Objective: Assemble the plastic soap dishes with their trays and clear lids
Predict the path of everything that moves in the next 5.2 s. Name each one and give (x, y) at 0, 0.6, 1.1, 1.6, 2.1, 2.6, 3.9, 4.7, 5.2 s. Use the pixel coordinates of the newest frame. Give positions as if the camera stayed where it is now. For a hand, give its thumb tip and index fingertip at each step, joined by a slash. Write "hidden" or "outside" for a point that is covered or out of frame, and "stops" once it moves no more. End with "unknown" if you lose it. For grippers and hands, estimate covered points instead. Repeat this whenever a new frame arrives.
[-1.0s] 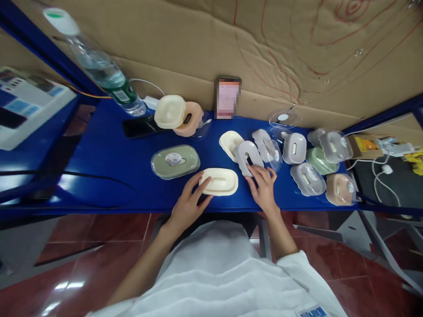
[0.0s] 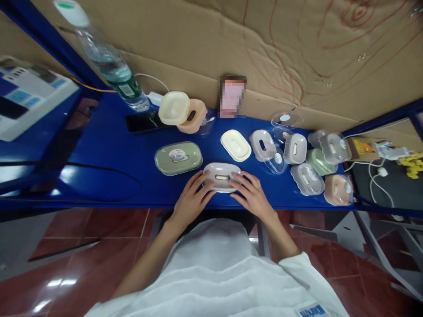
grey oval slotted tray: (221, 177) (223, 179) (223, 178) (224, 177) (224, 177) (226, 180) (229, 180) (204, 167) (173, 165)
clear oval lid with sticker: (276, 160) (274, 161) (226, 175) (221, 174) (224, 178) (227, 183) (229, 177) (202, 166) (170, 163)
green oval slotted tray: (178, 158) (178, 158) (178, 158) (178, 158) (178, 158) (178, 158) (178, 158) (137, 161) (115, 159)
clear oval lid with sticker: (178, 156) (178, 156) (178, 156) (178, 156) (178, 156) (178, 156) (178, 156) (135, 158) (112, 155)
left hand: (213, 192)/(216, 185) (213, 193)/(216, 186) (213, 192)/(210, 172) (213, 192)/(210, 171) (213, 192)/(210, 172) (214, 195)/(212, 177) (217, 193)/(216, 175) (154, 172)/(145, 155) (185, 186)/(185, 173)
right hand: (234, 195)/(230, 183) (269, 170)/(279, 155) (233, 194)/(226, 181) (233, 193)/(217, 185) (233, 193)/(223, 183) (236, 197)/(223, 189) (238, 194)/(230, 183) (211, 186)/(203, 170) (182, 129)/(176, 116)

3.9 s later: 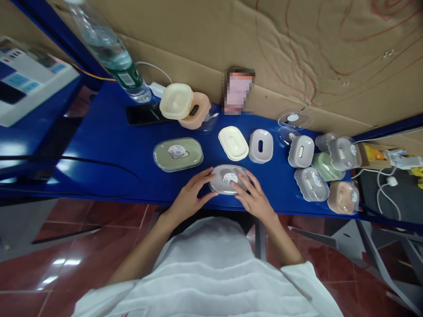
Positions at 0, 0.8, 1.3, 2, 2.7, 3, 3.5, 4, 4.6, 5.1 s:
grey oval slotted tray: (229, 180) (203, 165) (172, 161) stops
clear oval lid with sticker: (229, 178) (202, 164) (170, 159) stops
green oval slotted tray: (178, 154) (134, 155) (112, 152) stops
clear oval lid with sticker: (177, 151) (133, 152) (108, 148) stops
cream scalloped soap dish base: (176, 101) (176, 101) (174, 101) (236, 176) (255, 187) (250, 192) hidden hidden hidden hidden
peach slotted tray: (195, 110) (195, 110) (198, 103) (218, 142) (245, 174) (247, 177) (247, 178) (227, 179) (205, 186) (216, 187)
clear scalloped lid with sticker: (210, 120) (210, 120) (210, 120) (210, 120) (210, 120) (210, 120) (210, 120) (210, 120) (216, 141) (244, 169)
left hand: (216, 193)/(215, 175) (151, 168)/(142, 150) (183, 184)/(183, 170) (193, 182)/(203, 170) (256, 193)/(261, 193) (239, 190)/(252, 186) (232, 185)/(238, 183) (217, 193)/(220, 181) (193, 203)/(201, 193) (203, 200)/(209, 194)
right hand: (237, 195)/(229, 184) (210, 186)/(202, 169) (184, 124)/(177, 109) (251, 189)/(243, 184) (272, 184)/(266, 175) (249, 200)/(254, 184) (250, 201)/(256, 184) (235, 196)/(232, 180) (214, 168)/(211, 158) (247, 188)/(249, 174)

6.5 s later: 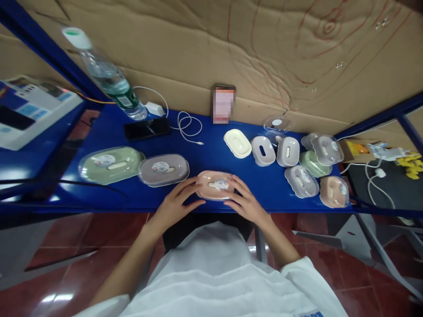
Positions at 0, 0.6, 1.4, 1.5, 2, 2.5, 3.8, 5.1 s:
peach slotted tray: (215, 186) (215, 185) (230, 163) (244, 145) (250, 127) stops
clear scalloped lid with sticker: (217, 184) (217, 183) (233, 161) (247, 143) (252, 125) stops
grey rounded slotted tray: (263, 151) (263, 151) (263, 151) (263, 151) (263, 151) (266, 154) (225, 181) (218, 184)
clear rounded lid with sticker: (278, 123) (278, 123) (278, 123) (278, 123) (278, 123) (278, 123) (278, 123) (219, 180)
left hand: (202, 200)/(203, 186) (203, 199)/(202, 186) (201, 196)/(200, 178) (201, 195)/(200, 179) (201, 192)/(205, 186) (234, 163)/(242, 157) (211, 195)/(216, 183) (212, 198)/(211, 178)
right hand: (227, 203)/(220, 192) (228, 202)/(217, 191) (240, 180)/(235, 168) (251, 162)/(248, 148) (258, 134)/(255, 125) (262, 170)/(260, 162) (273, 149)/(270, 140) (221, 185)/(222, 180)

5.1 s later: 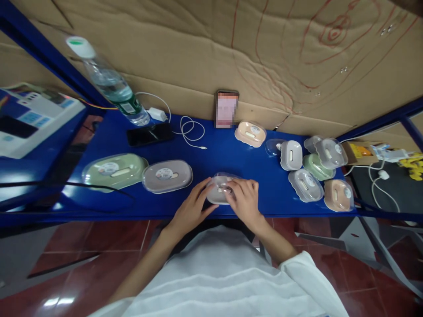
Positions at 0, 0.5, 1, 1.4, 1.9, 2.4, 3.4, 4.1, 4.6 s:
grey rounded slotted tray: (221, 190) (220, 190) (218, 193) (227, 176) (218, 158) stops
clear rounded lid with sticker: (223, 186) (220, 187) (218, 191) (228, 173) (218, 155) stops
pale grey slotted tray: (291, 155) (291, 155) (291, 155) (291, 155) (292, 153) (246, 190) (258, 169) (212, 191) (227, 190)
cream soap dish base: hidden hidden hidden hidden hidden (236, 198) (219, 197) hidden hidden
clear lid with sticker: (275, 147) (275, 147) (275, 147) (275, 147) (275, 147) (275, 147) (275, 147) (274, 147) (263, 175)
left hand: (215, 205)/(215, 185) (213, 204)/(212, 185) (206, 208)/(206, 189) (204, 203)/(204, 185) (202, 200)/(206, 193) (220, 211)/(224, 197) (210, 210)/(216, 197) (203, 208)/(209, 198) (217, 204)/(221, 188)
right hand: (224, 192)/(226, 186) (222, 206)/(213, 199) (222, 207)/(206, 206) (227, 189)/(220, 181) (279, 155)/(293, 147) (247, 206)/(240, 194) (263, 187)/(259, 175) (273, 158)/(273, 145) (259, 181)/(263, 168)

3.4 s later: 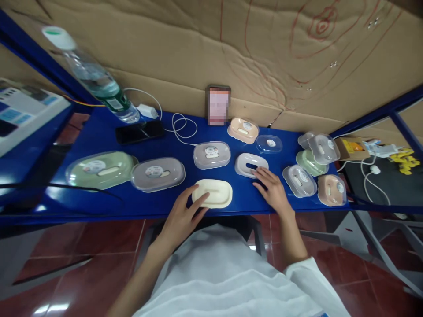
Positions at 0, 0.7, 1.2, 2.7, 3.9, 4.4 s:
pale grey slotted tray: (251, 166) (205, 188) (220, 187) (211, 195) (251, 163) (251, 168)
clear lid with sticker: (269, 144) (267, 143) (257, 171) (213, 192) (252, 160) (251, 165)
left hand: (203, 207)/(208, 194) (195, 206)/(201, 195) (210, 201)/(213, 184) (199, 207)/(198, 184) (211, 189)/(217, 178) (211, 192)/(218, 179)
right hand: (256, 183)/(252, 172) (267, 154)/(267, 142) (253, 178)/(257, 165) (210, 208)/(199, 194) (264, 174)/(270, 157) (247, 180)/(250, 165)

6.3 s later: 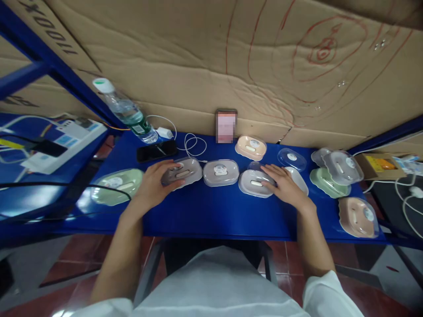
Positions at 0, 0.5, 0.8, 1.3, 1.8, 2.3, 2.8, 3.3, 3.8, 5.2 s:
grey oval slotted tray: (182, 173) (187, 182) (183, 183) (182, 181) (176, 179) stops
green oval slotted tray: (119, 186) (119, 186) (119, 186) (119, 186) (119, 186) (135, 193) (161, 195) (165, 195) (158, 176) (187, 156)
clear oval lid with sticker: (116, 183) (116, 183) (116, 183) (116, 183) (116, 183) (132, 187) (155, 177) (144, 176) stops
grey rounded slotted tray: (221, 173) (221, 173) (224, 177) (225, 171) (235, 166) stops
clear rounded lid with sticker: (221, 170) (224, 169) (219, 151) stops
pale grey slotted tray: (256, 183) (256, 183) (256, 183) (256, 183) (260, 183) (264, 186) (277, 159) stops
left hand: (184, 179)/(180, 166) (189, 188)/(190, 180) (192, 197)/(194, 192) (190, 192)/(192, 185) (144, 202)/(147, 183) (134, 205)/(136, 187) (152, 193)/(149, 177) (169, 207)/(173, 200) (165, 192)/(169, 181) (219, 196)/(226, 192)
right hand: (263, 181)/(260, 167) (229, 183)/(226, 167) (228, 184)/(222, 175) (225, 183)/(218, 178) (255, 202)/(256, 186) (263, 200)/(259, 189) (233, 187)/(230, 174) (229, 203)/(227, 188) (230, 215)/(228, 198) (251, 147)/(249, 142)

